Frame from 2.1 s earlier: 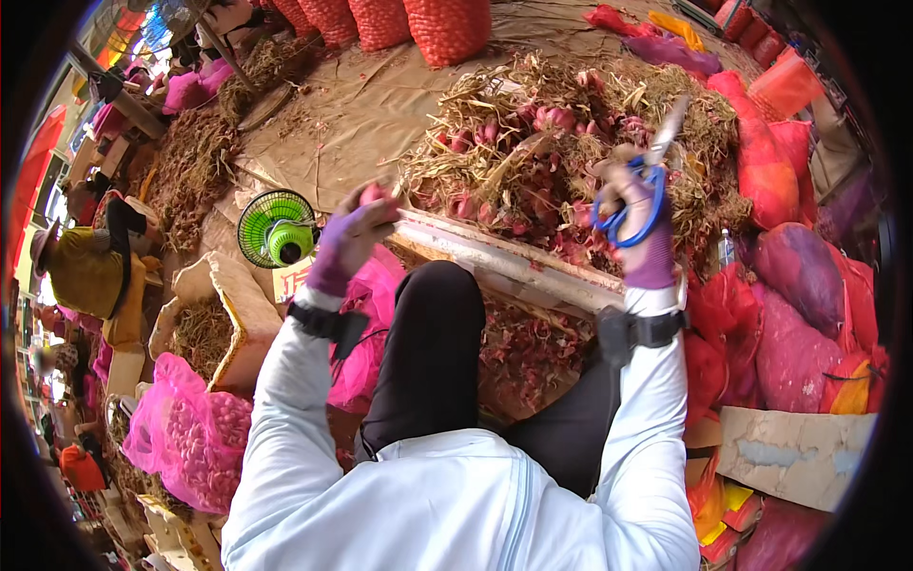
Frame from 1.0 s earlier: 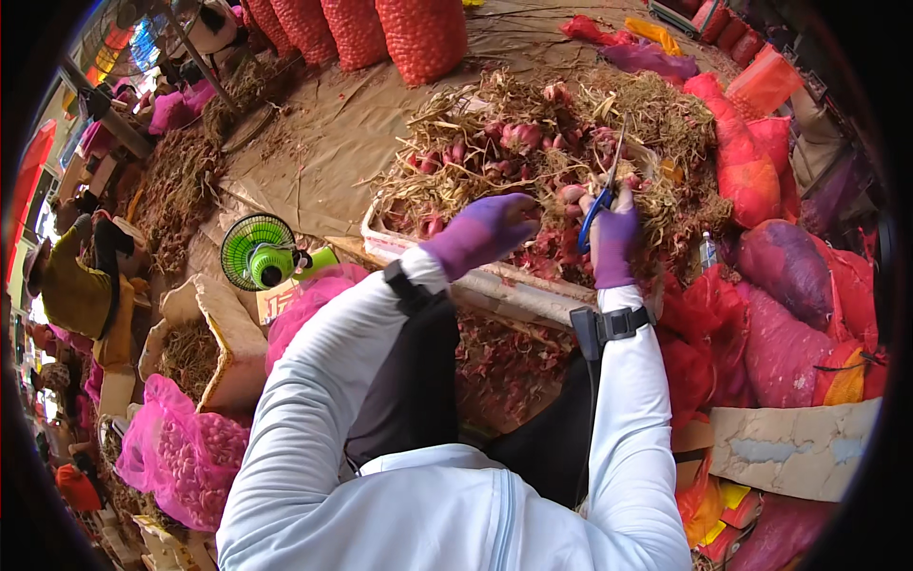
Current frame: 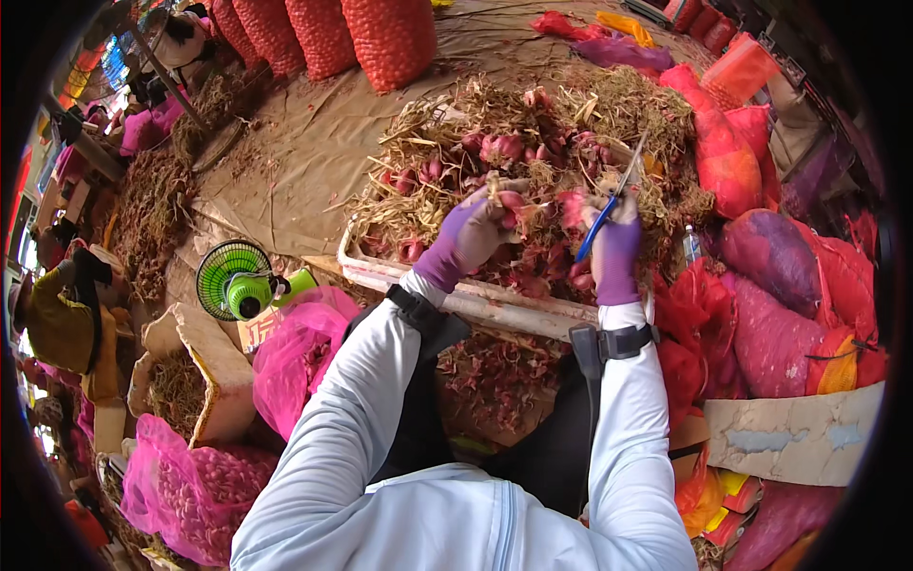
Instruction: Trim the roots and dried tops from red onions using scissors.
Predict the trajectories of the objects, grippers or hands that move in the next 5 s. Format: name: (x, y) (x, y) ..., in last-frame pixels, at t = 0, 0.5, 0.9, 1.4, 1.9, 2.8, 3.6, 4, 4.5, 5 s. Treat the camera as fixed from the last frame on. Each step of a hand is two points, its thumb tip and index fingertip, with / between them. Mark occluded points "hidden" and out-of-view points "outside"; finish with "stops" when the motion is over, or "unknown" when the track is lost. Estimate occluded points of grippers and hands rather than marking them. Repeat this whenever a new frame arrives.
blue-handled scissors: (613, 201) (559, 218) (552, 226) (525, 244) (521, 246) (552, 226) (548, 231) (531, 240) (552, 218) (554, 222)
red onion cluster with dried tops: (509, 207) (518, 212) (484, 189) (489, 196) (489, 198) (516, 211) (494, 196) (494, 198) (526, 217) (519, 221)
left hand: (502, 204)/(523, 187) (510, 208)/(516, 202) (465, 181)/(485, 182) (475, 193)/(490, 202) (480, 202)/(492, 209) (500, 201)/(515, 198) (478, 191)/(489, 182) (479, 195)/(488, 186) (515, 218)/(525, 208) (522, 217)/(523, 224)
right hand: (586, 203)/(598, 187) (537, 224)/(548, 204) (521, 238)/(564, 193) (509, 248)/(540, 223) (517, 254)/(535, 228) (527, 232)/(548, 216) (522, 235)/(547, 233) (515, 249)/(542, 230) (536, 227)/(541, 212) (530, 236)/(537, 220)

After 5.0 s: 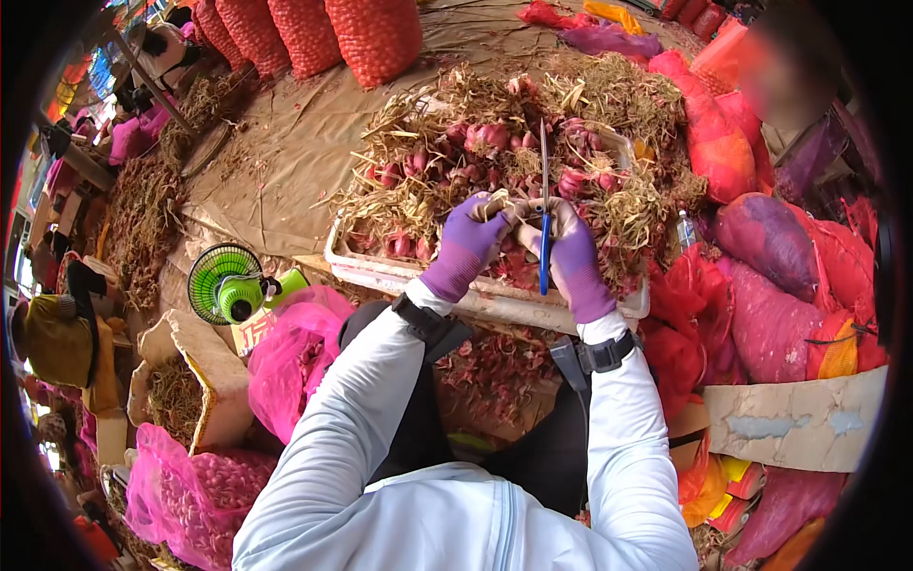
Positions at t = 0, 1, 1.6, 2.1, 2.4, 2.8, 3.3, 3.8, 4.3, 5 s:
blue-handled scissors: (545, 211) (536, 231) (575, 211) (586, 219) (576, 216) (555, 220) (580, 221) (552, 234) (527, 246) (496, 260)
red onion cluster with dried tops: (509, 211) (492, 191) (524, 208) (557, 238) (546, 236) (520, 236) (535, 222) (494, 200) (499, 221) (295, 367)
left hand: (512, 208)/(514, 214) (498, 191)/(499, 197) (522, 210)/(531, 216) (556, 259)/(565, 214) (551, 262)/(555, 213) (516, 258)/(516, 228) (526, 209)/(550, 205) (476, 168)/(504, 179) (492, 190)/(517, 199) (305, 361)/(295, 367)
right hand: (521, 227)/(528, 210) (506, 256)/(548, 224) (547, 211)/(551, 214) (568, 222)/(562, 217) (559, 222)/(552, 226) (525, 240)/(539, 217) (546, 233)/(565, 207) (526, 257)/(555, 214) (510, 270)/(529, 231) (481, 277)/(496, 249)

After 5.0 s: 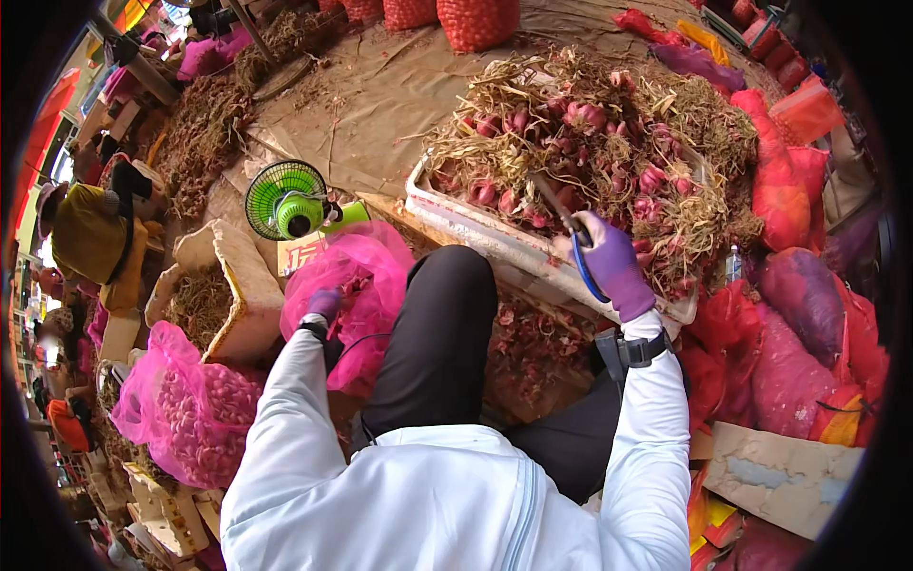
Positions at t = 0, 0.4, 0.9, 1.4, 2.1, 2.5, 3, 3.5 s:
blue-handled scissors: (573, 231) (558, 202) (538, 212) (534, 218) (530, 209) (539, 218) (631, 174) (679, 182)
red onion with dried stem: hidden (490, 170) (491, 163) (484, 163) (474, 170) (450, 124) (602, 156) (661, 194)
left hand: (348, 294)/(336, 297) (458, 191)/(458, 175) (500, 173)/(481, 157) (491, 168)/(482, 129) (479, 169)/(469, 145) (443, 123)/(448, 113) (587, 174)/(611, 119) (547, 190)/(565, 151)
right hand: (558, 242)/(575, 222) (543, 205)/(561, 207) (525, 205)/(524, 223) (538, 207)/(518, 239) (505, 191)/(519, 223) (528, 218)/(521, 232) (604, 177)/(623, 153) (652, 185)/(670, 176)

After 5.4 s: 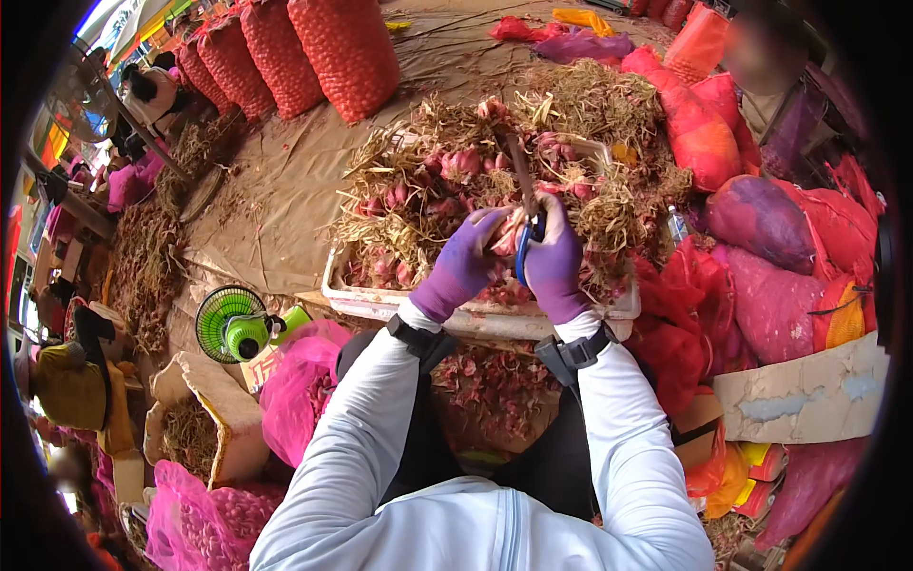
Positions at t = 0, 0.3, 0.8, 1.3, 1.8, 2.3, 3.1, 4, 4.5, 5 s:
blue-handled scissors: (531, 211) (583, 198) (517, 214) (519, 220) (550, 217) (520, 224) (596, 190) (518, 216) stops
red onion bunch with stalks: (506, 231) (496, 214) (484, 217) (493, 228) (500, 234) (506, 236) (466, 220) (493, 219) stops
left hand: (508, 257)/(506, 210) (501, 232)/(496, 192) (475, 226)/(479, 206) (485, 228)/(495, 223) (505, 240)/(513, 220) (509, 249)/(517, 220) (459, 205)/(478, 199) (483, 212)/(495, 205) (497, 232)/(496, 209) (501, 239)/(501, 204)
right hand: (520, 221)/(532, 199) (556, 201)/(564, 192) (503, 227)/(514, 202) (509, 236)/(517, 211) (522, 232)/(534, 211) (518, 232)/(530, 208) (561, 200)/(574, 179) (503, 230)/(512, 203) (510, 226)/(522, 197) (512, 233)/(518, 203)

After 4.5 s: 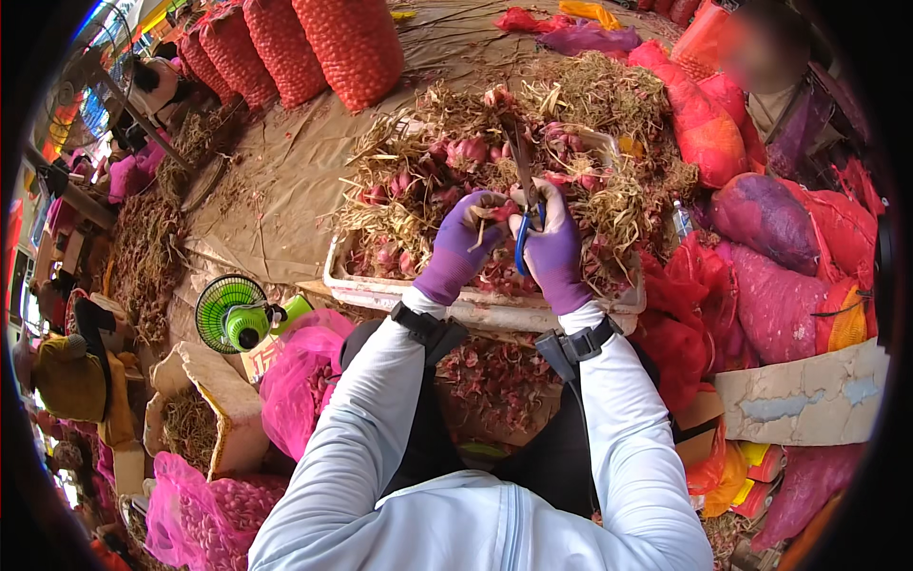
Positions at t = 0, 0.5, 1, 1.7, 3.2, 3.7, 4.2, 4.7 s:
blue-handled scissors: (531, 204) (532, 208) (523, 216) (541, 215) (541, 207) (548, 207) (532, 211) (502, 252)
red onion bunch with stalks: (501, 211) (507, 212) (502, 214) (512, 215) (509, 211) (519, 216) (455, 199) (476, 202)
left hand: (504, 222)/(504, 200) (508, 230)/(509, 194) (502, 221)/(504, 191) (497, 221)/(505, 192) (501, 216)/(502, 203) (516, 226)/(512, 201) (438, 177)/(459, 197) (452, 185)/(471, 182)
right hand: (518, 217)/(531, 187) (519, 224)/(526, 194) (521, 221)/(528, 192) (515, 230)/(518, 203) (518, 226)/(526, 201) (524, 227)/(530, 202) (509, 229)/(536, 197) (489, 269)/(515, 229)

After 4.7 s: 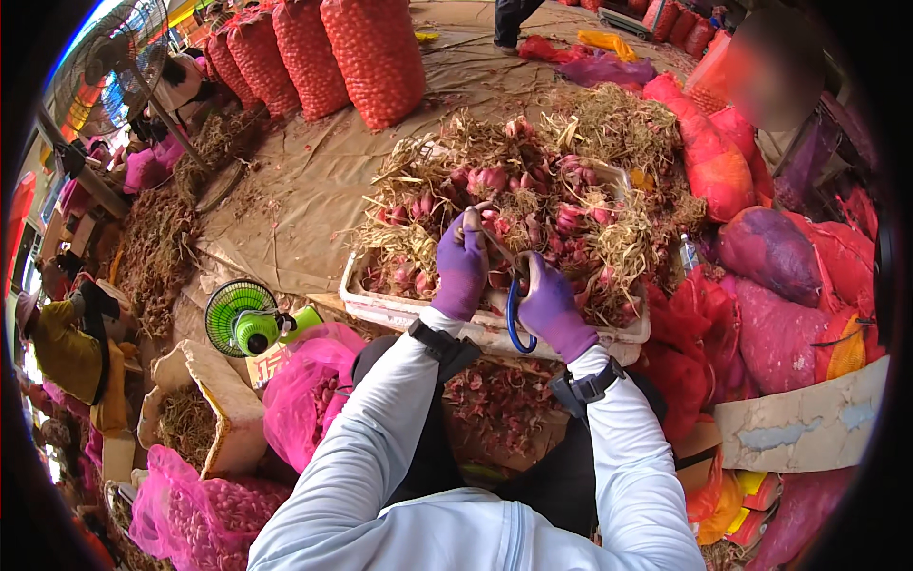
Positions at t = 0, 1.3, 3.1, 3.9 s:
blue-handled scissors: (514, 278) (559, 238) (561, 249) (568, 242)
red onion bunch with stalks: (492, 228) (510, 236) (526, 245) (534, 248)
left hand: (470, 211)/(488, 209) (490, 223)/(507, 234) (513, 233)/(522, 228) (531, 255)/(526, 263)
right hand: (500, 294)/(527, 257) (523, 248)/(537, 240) (539, 249)/(557, 237) (546, 244)/(560, 226)

